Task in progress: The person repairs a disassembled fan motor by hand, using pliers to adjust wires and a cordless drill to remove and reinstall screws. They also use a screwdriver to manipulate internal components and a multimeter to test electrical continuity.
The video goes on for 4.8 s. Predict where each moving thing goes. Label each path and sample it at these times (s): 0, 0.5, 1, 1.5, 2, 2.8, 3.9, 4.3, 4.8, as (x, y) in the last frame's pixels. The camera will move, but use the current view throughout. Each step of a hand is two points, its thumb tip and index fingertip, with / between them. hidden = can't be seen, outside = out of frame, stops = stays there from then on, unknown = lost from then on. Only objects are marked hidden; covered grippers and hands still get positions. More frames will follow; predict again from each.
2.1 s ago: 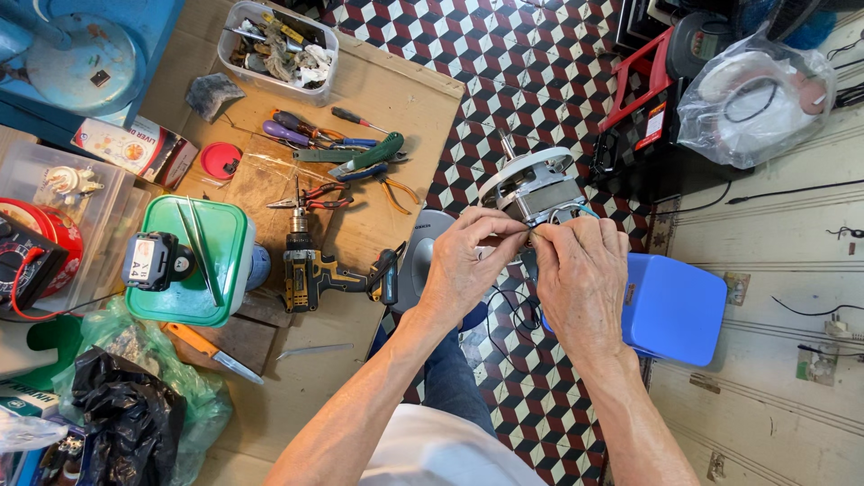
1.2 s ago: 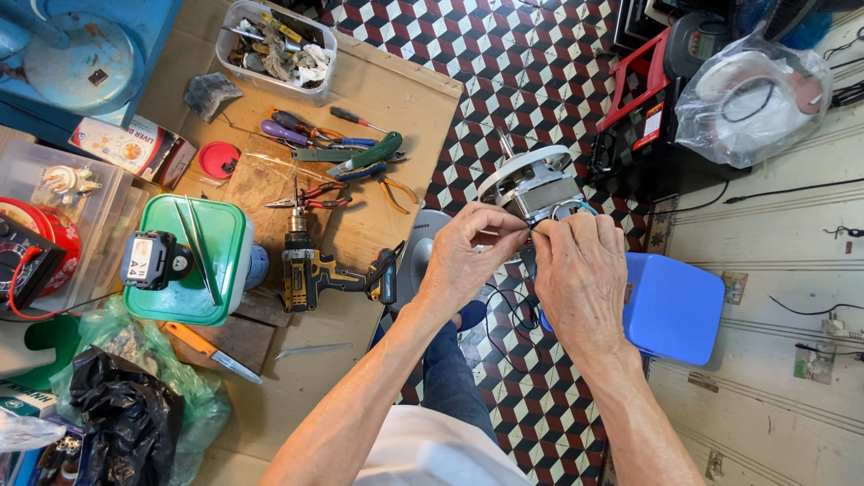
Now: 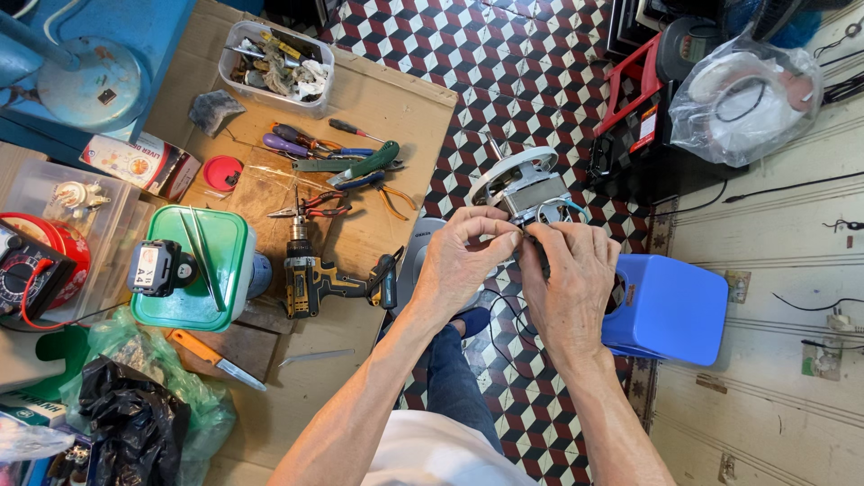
grey pedestal fan with exposed motor: (529, 205) (471, 223) (435, 146) (436, 184) (417, 173) (380, 126) (400, 152) (408, 148) (408, 146)
left hand: (512, 242)/(515, 236) (449, 270)/(443, 247) (409, 185)/(395, 157) (413, 228)/(401, 205) (394, 204)/(379, 191) (357, 152)/(321, 111) (355, 170)/(321, 92) (374, 181)/(323, 81) (374, 172)/(336, 68)
right hand: (521, 245)/(530, 229) (464, 254)/(467, 245) (414, 177)/(418, 163) (411, 217)/(418, 209) (392, 209)/(402, 206) (335, 152)/(339, 141) (368, 180)/(383, 177) (378, 180)/(395, 183) (371, 174)/(386, 185)

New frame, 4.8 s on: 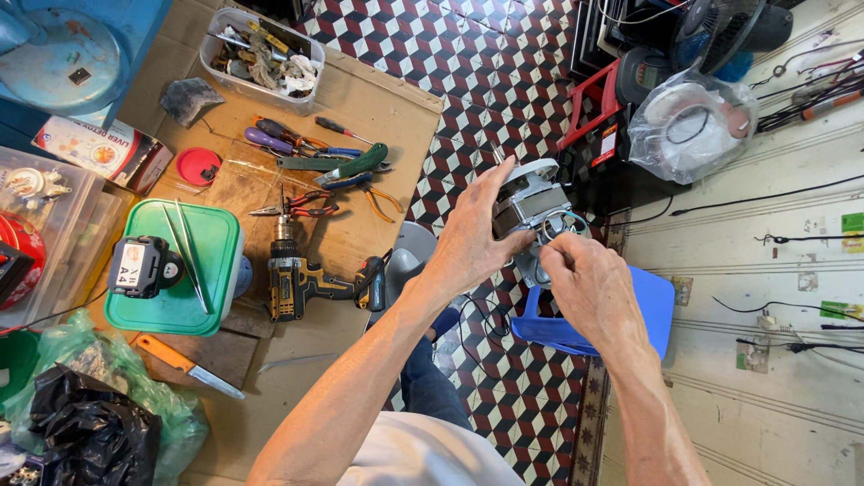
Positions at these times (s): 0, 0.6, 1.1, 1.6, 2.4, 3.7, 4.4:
red and black needle-nose pliers: (294, 208) (294, 208) (294, 208) (294, 208) (294, 208) (300, 187) (561, 346)
left hand: (532, 241)/(509, 156) (534, 247)/(519, 151) (540, 246)/(502, 173) (540, 246)/(506, 173) (525, 240)/(480, 176) (329, 360)/(337, 358) (522, 238)/(523, 218)
right hand: (548, 249)/(551, 254) (552, 243)/(550, 253) (559, 246)/(555, 257) (561, 247)/(564, 263) (545, 289)/(534, 302) (298, 198)/(314, 178) (544, 356)/(520, 348)

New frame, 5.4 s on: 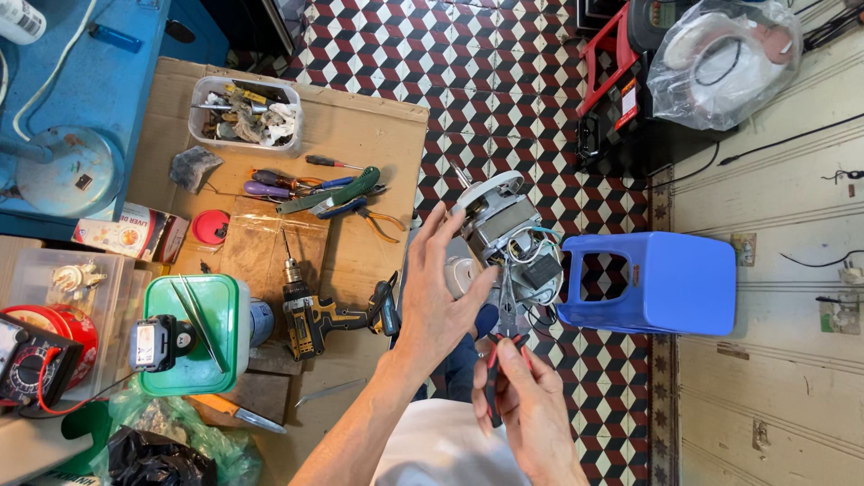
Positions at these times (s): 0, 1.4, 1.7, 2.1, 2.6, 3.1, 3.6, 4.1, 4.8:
grey pedestal fan with exposed motor: (502, 232) (509, 223) (509, 225) (512, 226) (515, 224) (518, 223) (517, 223) (519, 224) (512, 220)
red and black needle-nose pliers: (505, 344) (522, 334) (519, 334) (521, 331) (516, 334) (516, 335) (516, 337) (517, 340) (524, 382)
left hand: (492, 276)/(456, 214) (510, 259)/(460, 194) (506, 258)/(454, 190) (513, 263)/(453, 188) (513, 262)/(465, 194) (509, 262)/(470, 196) (510, 259)/(464, 193) (509, 260)/(464, 192) (498, 266)/(447, 202)
right hand: (509, 344)/(480, 353) (549, 335)/(517, 353) (545, 336)/(513, 356) (549, 333)/(516, 353) (544, 336)/(514, 353) (542, 340)/(516, 359) (542, 339)/(512, 361) (541, 341)/(514, 362) (540, 373)/(512, 386)

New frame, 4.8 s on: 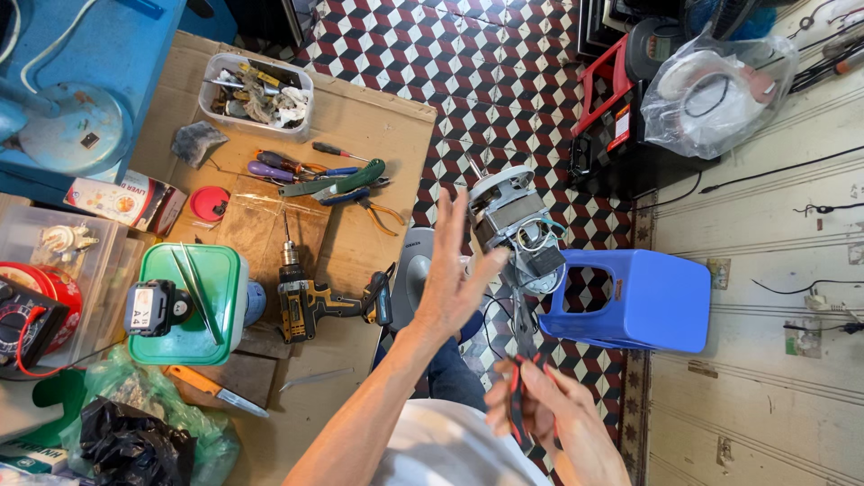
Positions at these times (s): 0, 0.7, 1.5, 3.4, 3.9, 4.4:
grey pedestal fan with exposed motor: (510, 227) (510, 227) (510, 227) (467, 226) (522, 228) (531, 266)
red and black needle-nose pliers: (521, 364) (376, 350) (331, 235) (301, 218) stops
yellow and black cordless drill: (319, 300) (319, 300) (319, 300) hidden (658, 413) hidden
left hand: (501, 258)/(458, 194) (339, 349)/(337, 337) (318, 383)/(318, 375) (492, 241)/(481, 230) (509, 209)/(505, 216) (522, 239)/(523, 239)
right hand: (533, 361)/(504, 375) (367, 357)/(374, 373) (307, 244)/(322, 238) unknown

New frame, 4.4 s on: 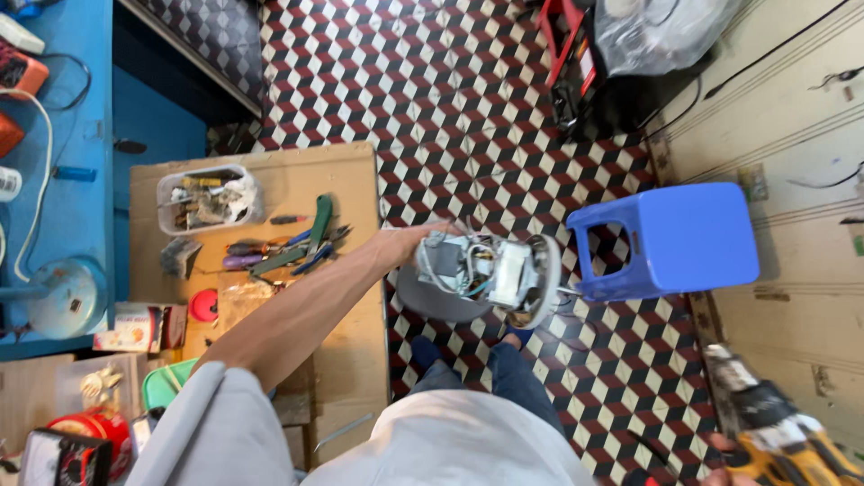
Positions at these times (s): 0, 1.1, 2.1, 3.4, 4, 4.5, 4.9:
grey pedestal fan with exposed motor: (483, 273) (477, 246) (496, 266) (491, 258) (485, 248) (478, 241) (494, 263)
yellow and black cordless drill: hidden (676, 330) (579, 354) (577, 349) (586, 345) (575, 342) (620, 369)
left hand: (465, 250)/(473, 245) (458, 289)/(446, 271) (476, 279)/(461, 278) (472, 285)/(457, 272) (478, 269)/(480, 255) (476, 254)/(477, 248) (471, 265)/(481, 262)

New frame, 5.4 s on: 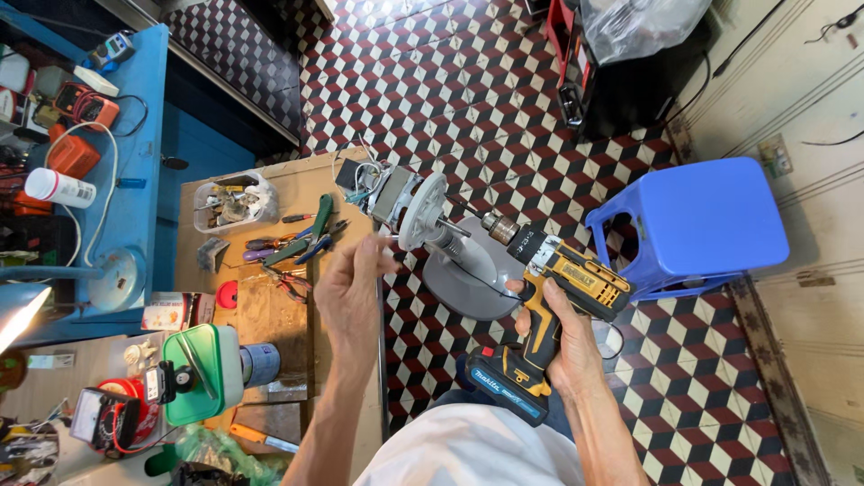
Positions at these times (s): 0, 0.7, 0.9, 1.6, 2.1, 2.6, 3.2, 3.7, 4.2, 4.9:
grey pedestal fan with exposed motor: (408, 205) (411, 204) (412, 201) (412, 197) (408, 184) (397, 178) stops
yellow and black cordless drill: (553, 290) (548, 306) (552, 310) (551, 303) (541, 290) (543, 291) (547, 290) (549, 296) (552, 275) (576, 219)
left hand: (370, 247)/(384, 246) (381, 204)/(396, 198) (412, 208)/(405, 192) (416, 220)/(409, 191) (408, 208)/(405, 180) (435, 241)/(440, 230) (423, 208)/(425, 202) (423, 201)/(423, 202) (423, 199)/(423, 201) (410, 196)/(413, 198)
right hand: (549, 283)/(532, 274) (542, 304)/(520, 291) (544, 305)/(522, 292) (536, 305)/(521, 290) (532, 290)/(518, 286) (532, 291)/(517, 282) (537, 288)/(520, 280) (528, 300)/(520, 282) (529, 277)/(523, 261) (547, 230)/(535, 217)

